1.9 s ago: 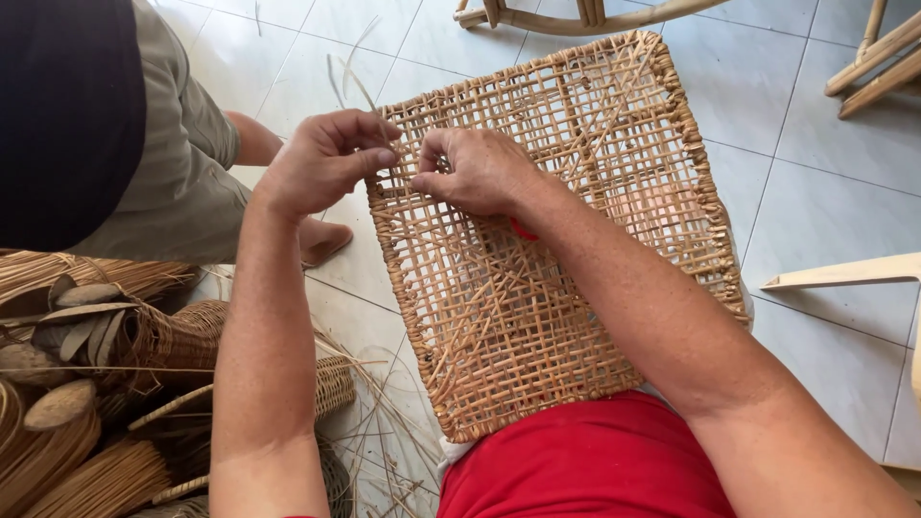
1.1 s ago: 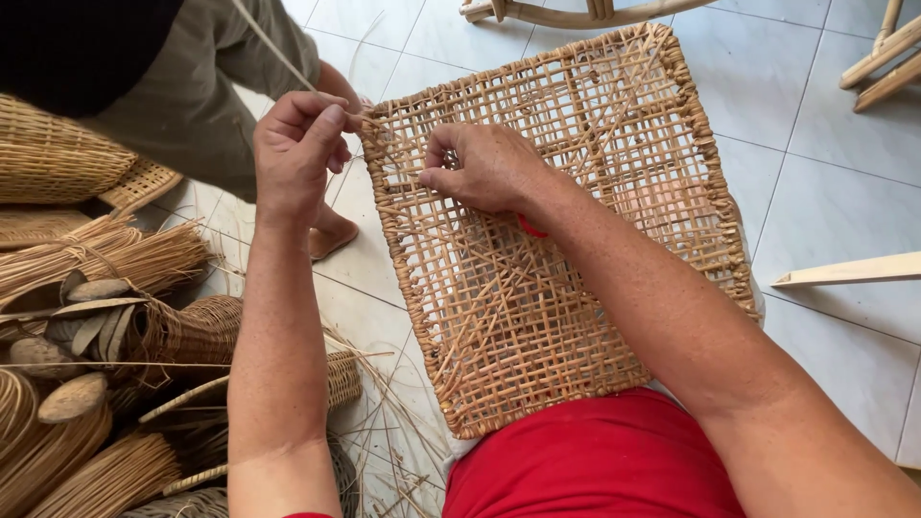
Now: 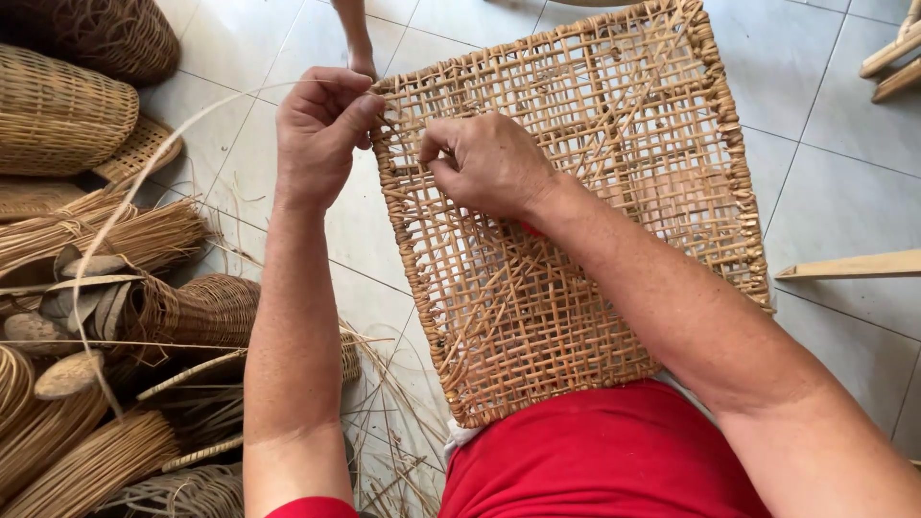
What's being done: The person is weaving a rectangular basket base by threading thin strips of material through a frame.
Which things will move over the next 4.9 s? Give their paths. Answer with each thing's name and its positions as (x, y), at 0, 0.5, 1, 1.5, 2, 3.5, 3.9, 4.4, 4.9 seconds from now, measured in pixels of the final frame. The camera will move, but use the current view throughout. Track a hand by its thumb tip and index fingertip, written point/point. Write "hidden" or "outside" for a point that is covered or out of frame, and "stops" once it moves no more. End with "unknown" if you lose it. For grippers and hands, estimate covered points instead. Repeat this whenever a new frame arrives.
rectangular woven basket base: (568, 213) (561, 216) (556, 222) (550, 225) (553, 228) (555, 227) (569, 219) stops
long thin weaving strip: (151, 165) (209, 233) (230, 241) (154, 246) (136, 249) (321, 103) (272, 65) (301, 33) (273, 72)
left hand: (373, 103)/(365, 87) (386, 114)/(372, 96) (391, 122)/(382, 92) (392, 121)/(378, 89) (398, 127)/(387, 101) (200, 3)/outside (349, 90)/(358, 79) (341, 52)/(351, 50) (324, 88)/(336, 84)
right hand: (444, 160)/(435, 167) (436, 164)/(443, 167) (446, 171)/(441, 175) (423, 180)/(431, 158) (446, 183)/(453, 180) (433, 156)/(439, 156) (445, 164)/(448, 154) (447, 161)/(449, 151) (452, 170)/(445, 160)

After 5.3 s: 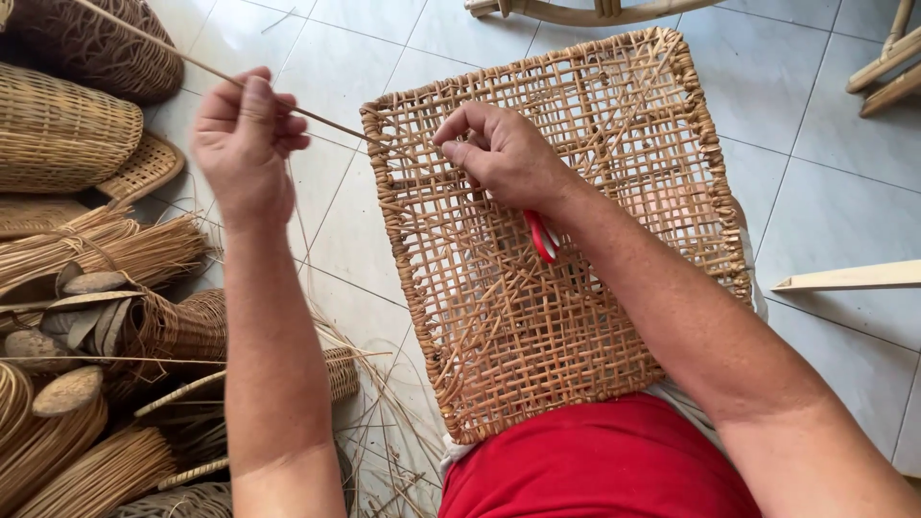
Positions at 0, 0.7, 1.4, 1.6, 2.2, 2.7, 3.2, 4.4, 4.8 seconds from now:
long thin weaving strip: (230, 81) (188, 102) (399, 92) (600, 181) (601, 320) (622, 341) (662, 391) (745, 285) (708, 147)
left hand: (256, 80)/(265, 77) outside (433, 120)/(417, 78) (334, 75)/(333, 65) (433, 233)/(449, 215) (491, 294)/(508, 279) (449, 288)/(465, 280) (385, 222)/(395, 200) (443, 163)/(374, 104)
right hand: (450, 148)/(441, 144) (374, 199)/(357, 199) (443, 172)/(433, 151) (479, 176)/(475, 163) (511, 287)/(496, 282) (521, 321)/(529, 303) (582, 361)/(607, 386) (588, 262)/(581, 257) (554, 179)/(553, 164)

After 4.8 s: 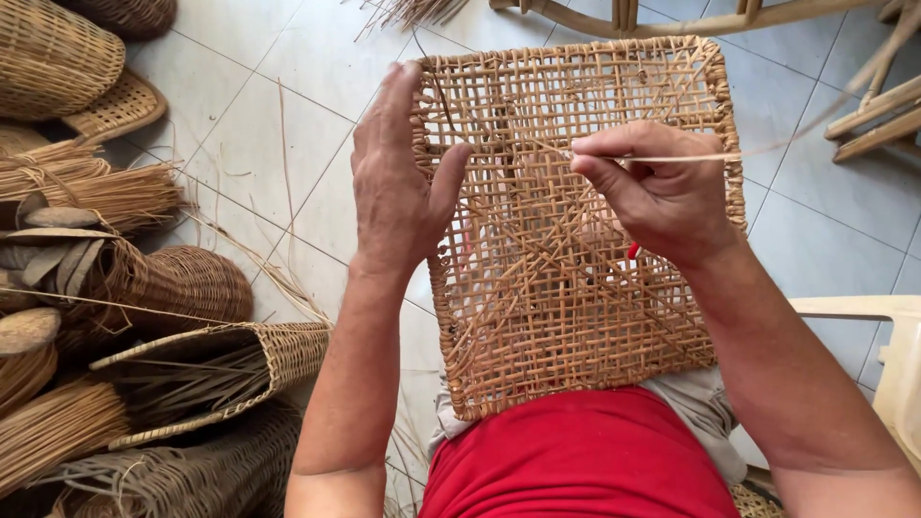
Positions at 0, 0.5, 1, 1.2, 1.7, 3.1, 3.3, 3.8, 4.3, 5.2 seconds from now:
long thin weaving strip: (727, 155) (841, 271) (797, 306) (576, 437) (611, 306) (719, 27) (813, 306) (820, 186) (834, 178) (848, 185)
left hand: (465, 142)/(411, 69) (493, 225)/(503, 190) (470, 229)/(484, 180) (459, 185)/(413, 110) (400, 100)/(394, 57) (493, 198)/(498, 176) (511, 243)/(526, 210) (513, 247)/(529, 216) stops
right hand: (575, 170)/(578, 154) (598, 160)/(601, 149) (560, 135)/(570, 135) (533, 142)/(543, 140) (473, 156)/(477, 161) (505, 78)/(516, 86) (482, 122)/(494, 128) (469, 113)/(481, 122) (481, 106)/(490, 117) (490, 103)/(502, 114)

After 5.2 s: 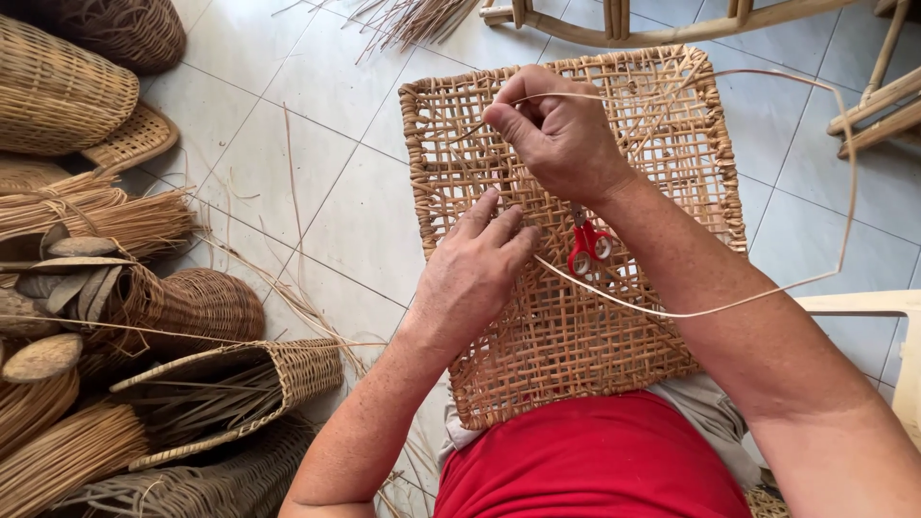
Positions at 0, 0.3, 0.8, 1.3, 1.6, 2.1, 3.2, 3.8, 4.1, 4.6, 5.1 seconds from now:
long thin weaving strip: (852, 187) (848, 194) (804, 298) (679, 350) (667, 365) (678, 357) (627, 380) (618, 381) (608, 382) (596, 388) (606, 388)
left hand: (516, 255)/(530, 225) (514, 256)/(528, 225) (511, 252)/(526, 235) (492, 274)/(517, 260) (410, 173)/(430, 144) (421, 136)/(433, 125) (425, 143)/(425, 134) (417, 137)/(427, 128) (421, 139)/(425, 130) (421, 150)/(432, 137) (422, 147)/(433, 132)
right hand: (488, 113)/(500, 123) (488, 114)/(503, 127) (478, 144)/(489, 155) (467, 192)/(473, 192) (463, 188)/(470, 192) (465, 194)/(483, 209) (456, 201)/(471, 216) stops

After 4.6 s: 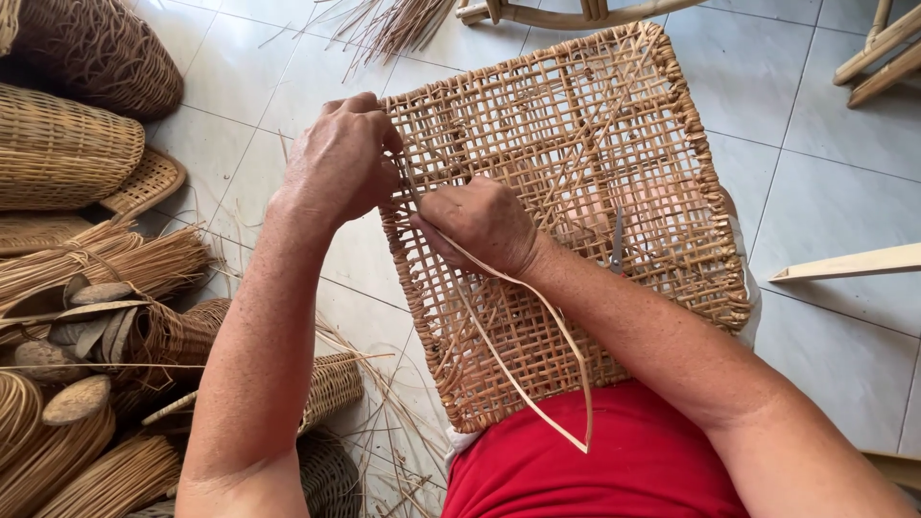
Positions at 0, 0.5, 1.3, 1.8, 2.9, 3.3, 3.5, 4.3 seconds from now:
rectangular woven basket base: (555, 226) (557, 227) (553, 243) (551, 246) (537, 227) (546, 231) (543, 237) (541, 237)
long thin weaving strip: (586, 381) (595, 381) (753, 54) (718, 83) (621, 203) (642, 194) (681, 142) (791, 354)
left hand: (385, 166)/(394, 151) (384, 163)/(392, 147) (421, 241)/(423, 211) (439, 299)/(437, 287) (406, 315)/(409, 303) (416, 327)/(416, 309) (378, 268)/(361, 233) (493, 278)/(496, 250)
right hand: (421, 210)/(438, 225) (424, 213)/(441, 228) (485, 199)/(484, 210) (486, 250)/(488, 254) (486, 290)/(490, 288) (489, 284)/(490, 286) (490, 235)/(494, 226) (481, 129)/(490, 137)

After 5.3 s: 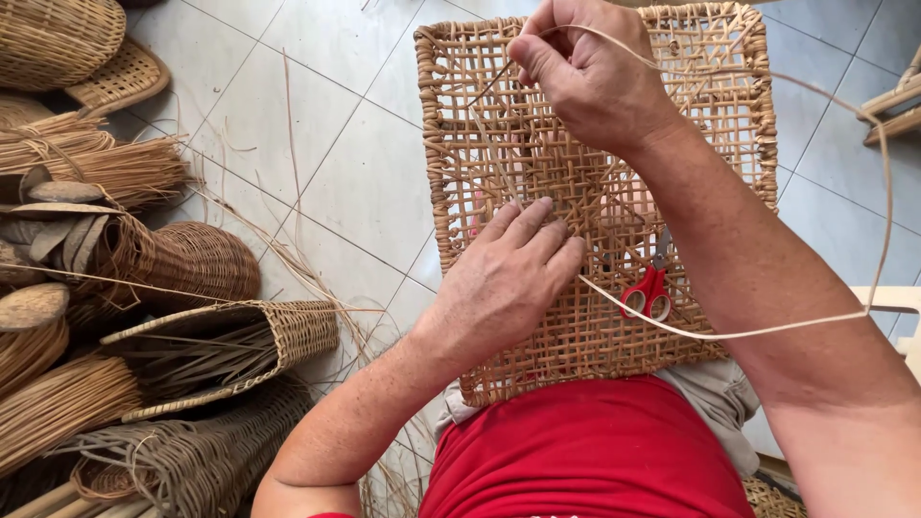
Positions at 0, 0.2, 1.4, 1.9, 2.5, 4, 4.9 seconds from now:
rectangular woven basket base: (599, 201) (599, 205) (615, 209) (613, 212) stops
long thin weaving strip: (886, 201) (880, 204) (653, 359) (673, 334) (601, 280) (440, 42) (378, 2)
left hand: (565, 272)/(570, 241) (562, 277)/(574, 242) (461, 66)/(447, 71) (446, 44)/(434, 56) outside outside/(427, 18) outside
right hand: (518, 42)/(523, 60) (520, 31)/(522, 52) (483, 160)/(500, 180) (474, 147)/(487, 159) (499, 121)/(471, 93) (473, 103)/(478, 108) (479, 101)/(486, 116)

